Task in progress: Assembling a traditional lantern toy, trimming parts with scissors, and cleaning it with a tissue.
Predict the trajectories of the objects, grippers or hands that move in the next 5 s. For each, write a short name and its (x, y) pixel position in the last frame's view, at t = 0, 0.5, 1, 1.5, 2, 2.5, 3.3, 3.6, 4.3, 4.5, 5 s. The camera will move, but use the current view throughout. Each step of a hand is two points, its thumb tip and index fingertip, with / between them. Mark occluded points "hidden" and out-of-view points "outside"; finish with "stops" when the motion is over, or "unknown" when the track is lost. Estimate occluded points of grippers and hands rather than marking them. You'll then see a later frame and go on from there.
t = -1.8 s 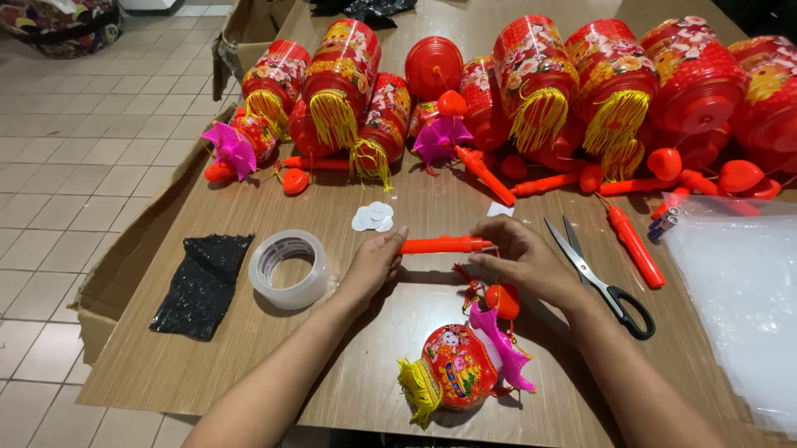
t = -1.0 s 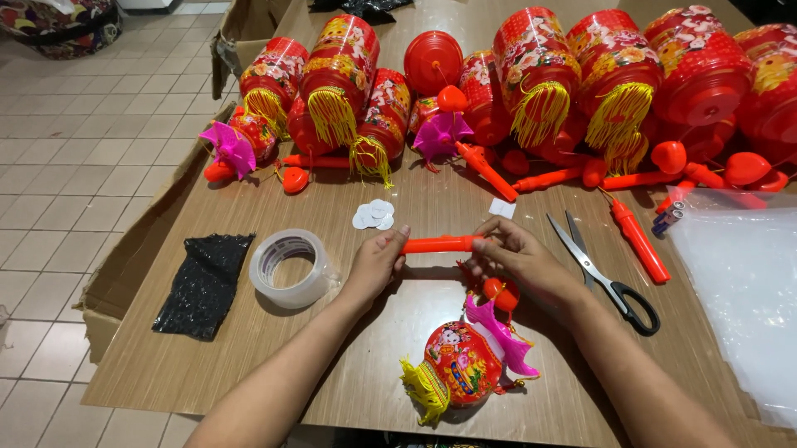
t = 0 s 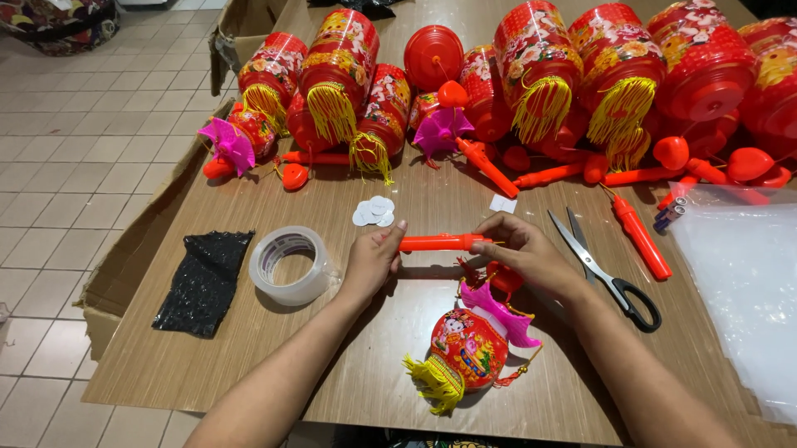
red tube lantern handle: (436, 243) (432, 246) (433, 246) (421, 208) (503, 224) (492, 237) (438, 224) stops
small red handle cap: (479, 241) (478, 245) (484, 245) (475, 244) (503, 247) (538, 251) stops
blue and silver battery: (669, 212) (669, 212) (669, 212) (669, 212) (669, 212) (669, 212) (669, 212) (669, 212) (657, 179) (527, 182) (454, 201)
blue and silver battery: (673, 217) (673, 217) (673, 217) (673, 217) (673, 217) (673, 217) (673, 217) (673, 217) (659, 186) (539, 191) (471, 205)
left hand: (402, 223)/(402, 253) (393, 217)/(400, 260) (402, 234)/(406, 267) (394, 215)/(406, 229) (447, 238)/(442, 224) (490, 240)/(491, 218) (452, 228)/(447, 220) (442, 232)/(443, 209) (450, 233)/(446, 201) (450, 232)/(444, 207) (453, 231)/(448, 208)
right hand: (474, 252)/(473, 234) (471, 263)/(471, 236) (480, 260)/(483, 240) (471, 250)/(472, 232) (490, 232)/(480, 223) (479, 251)/(472, 242) (516, 221)/(516, 205) (567, 203)/(568, 192) (642, 175)/(657, 164) (513, 195)/(527, 167) (452, 213)/(446, 194)

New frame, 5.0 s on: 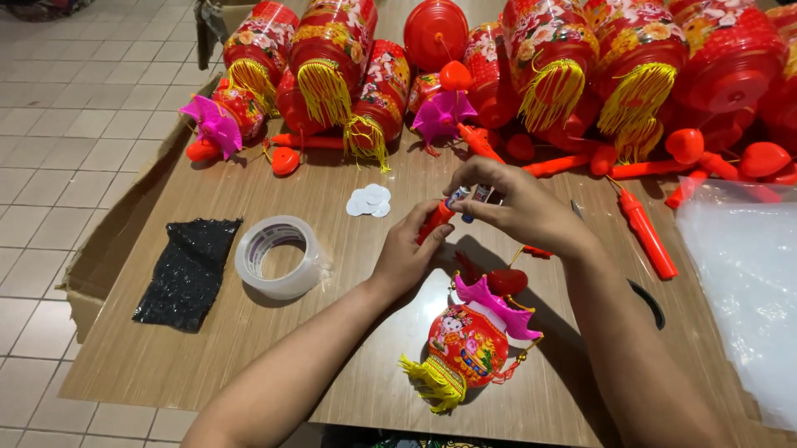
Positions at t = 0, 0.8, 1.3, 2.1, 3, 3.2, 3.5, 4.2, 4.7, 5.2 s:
small red lantern with pink top and yellow tassel: (467, 346) (467, 346) (467, 346) (467, 346) (467, 346) (468, 345) (456, 327) (482, 301) stops
red tube lantern handle: (436, 219) (439, 220) (434, 222) (434, 218) (430, 213) (430, 212) (434, 211) (447, 205) stops
small red handle cap: (537, 251) (537, 251) (537, 251) (537, 251) (536, 229) (515, 184) (495, 154) (484, 205) (477, 203) (476, 206)
blue and silver battery: (476, 203) (465, 191) (458, 195) (446, 203) (441, 191) (440, 190) (453, 189) hidden hidden hidden
left hand: (453, 226)/(448, 201) (451, 228)/(446, 206) (451, 229)/(446, 207) (447, 228)/(448, 208) (437, 226)/(431, 199) (433, 225)/(425, 205) (439, 220)/(434, 203) (434, 218)/(442, 197) stops
right hand: (453, 208)/(447, 186) (443, 199)/(447, 168) (436, 205)/(438, 177) (459, 204)/(440, 196) (533, 246)/(527, 229) (504, 201)/(492, 175) (498, 164)/(475, 147) (472, 218)/(471, 198) (469, 217)/(467, 194) (466, 222)/(465, 201)

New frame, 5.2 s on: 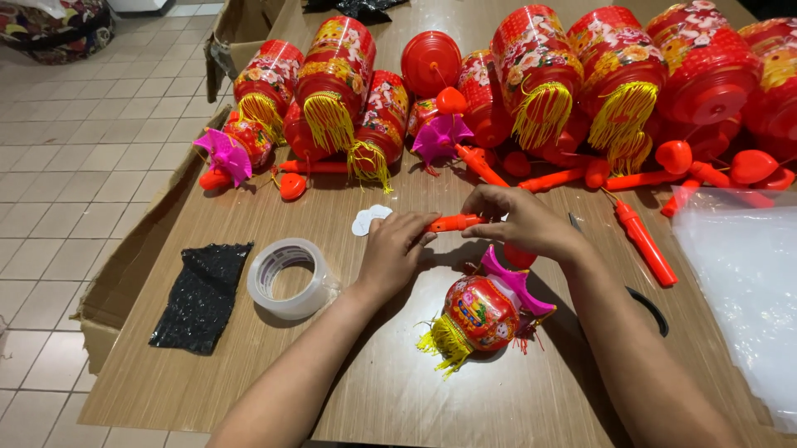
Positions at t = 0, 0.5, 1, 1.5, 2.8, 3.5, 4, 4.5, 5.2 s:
small red lantern with pink top and yellow tassel: (481, 314) (481, 313) (482, 315) (483, 318) (488, 330) (492, 330) (496, 326) stops
red tube lantern handle: (445, 224) (449, 226) (450, 229) (449, 228) (449, 226) (447, 228) (448, 227) (451, 232) (450, 240)
left hand: (437, 235)/(440, 218) (446, 252)/(444, 223) (446, 246)/(453, 223) (437, 239)/(447, 221) (443, 251)/(438, 218) (446, 259)/(438, 222) (439, 238)/(442, 220) (444, 250)/(446, 225) (447, 247)/(451, 243)
right hand: (465, 237)/(463, 218) (468, 213)/(466, 237) (467, 220)/(454, 243) (472, 220)/(458, 239) (461, 240)/(457, 223) (461, 241)/(454, 230) (465, 245)/(456, 219) (468, 244)/(460, 228) (470, 241)/(459, 228)

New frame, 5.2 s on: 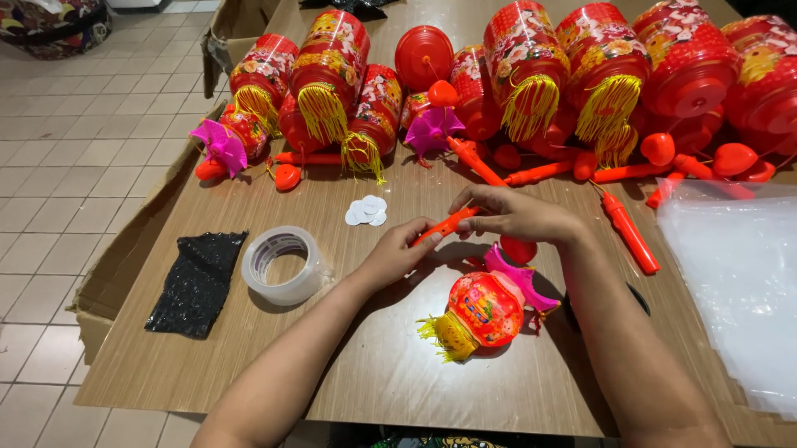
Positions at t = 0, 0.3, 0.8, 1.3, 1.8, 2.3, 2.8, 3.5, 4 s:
small red lantern with pink top and yellow tassel: (486, 309) (484, 303) (480, 282) (464, 272) (527, 207) (555, 154) (627, 141) (536, 230) (468, 272)
red tube lantern handle: (441, 228) (438, 214) (423, 189) (404, 180) (413, 194) (415, 209) (428, 224) (412, 213) (397, 196)
small red handle cap: (467, 214) (463, 196) (439, 168) (417, 155) (427, 166) (430, 179) (448, 200) (429, 185) (406, 168)
left hand: (438, 235)/(443, 232) (435, 224)/(439, 219) (415, 202)/(421, 206) (396, 191)/(406, 197) (406, 197)/(418, 209) (410, 203)/(422, 216) (428, 208)/(427, 234) (410, 207)/(418, 218) (389, 197)/(398, 207)
right hand: (460, 227)/(449, 215) (470, 185)/(455, 171) (486, 239)/(480, 214) (492, 240)/(483, 227) (534, 210)/(519, 212) (556, 203)/(546, 218) (590, 178)/(577, 192) (549, 214)/(547, 193) (495, 238)/(493, 221)

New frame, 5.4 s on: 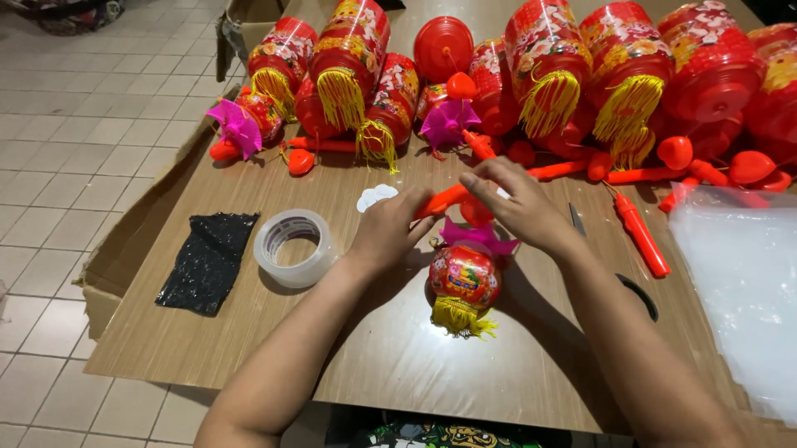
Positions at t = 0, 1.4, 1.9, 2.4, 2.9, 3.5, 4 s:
red tube lantern handle: (438, 203) (444, 202) (454, 207) (452, 211) (443, 208) (432, 204) (432, 194)
small red handle cap: (463, 190) (476, 189) (485, 195) (477, 201) (476, 195) hidden hidden
left hand: (434, 220)/(430, 198) (442, 214)/(443, 208) (445, 212)/(450, 222) (444, 214)/(449, 226) (443, 215)/(446, 220) (440, 213)/(437, 200) (426, 203)/(432, 184)
right hand: (462, 182)/(464, 184) (468, 210)/(456, 187) (468, 217)/(462, 194) (468, 212)/(466, 200) (463, 210)/(462, 201) (470, 204)/(467, 193) (464, 186)/(452, 172)

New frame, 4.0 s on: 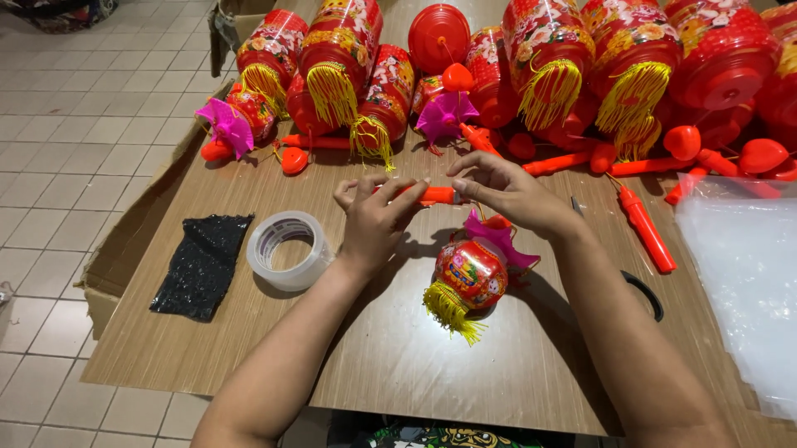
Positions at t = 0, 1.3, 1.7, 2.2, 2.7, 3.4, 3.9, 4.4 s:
red tube lantern handle: (426, 194) (424, 208) (435, 211) (435, 209) (428, 196) (408, 187) (418, 183) (433, 203)
blue and silver battery: (457, 195) (620, 176) (611, 176) stops
blue and silver battery: hidden hidden hidden hidden hidden hidden (503, 159) (628, 177)
left hand: (421, 203)/(426, 184) (431, 210)/(428, 201) (444, 219)/(439, 208) (442, 222)/(439, 208) (426, 203)/(428, 184) (408, 189)/(422, 191) (420, 200)/(412, 176) (440, 216)/(431, 211)
right hand: (458, 185)/(446, 171) (621, 171)/(615, 165) (612, 172)/(607, 164) (639, 158)/(642, 146) (480, 170)/(457, 172) (455, 195)/(442, 181) (521, 160)/(514, 144) (635, 175)/(639, 164)

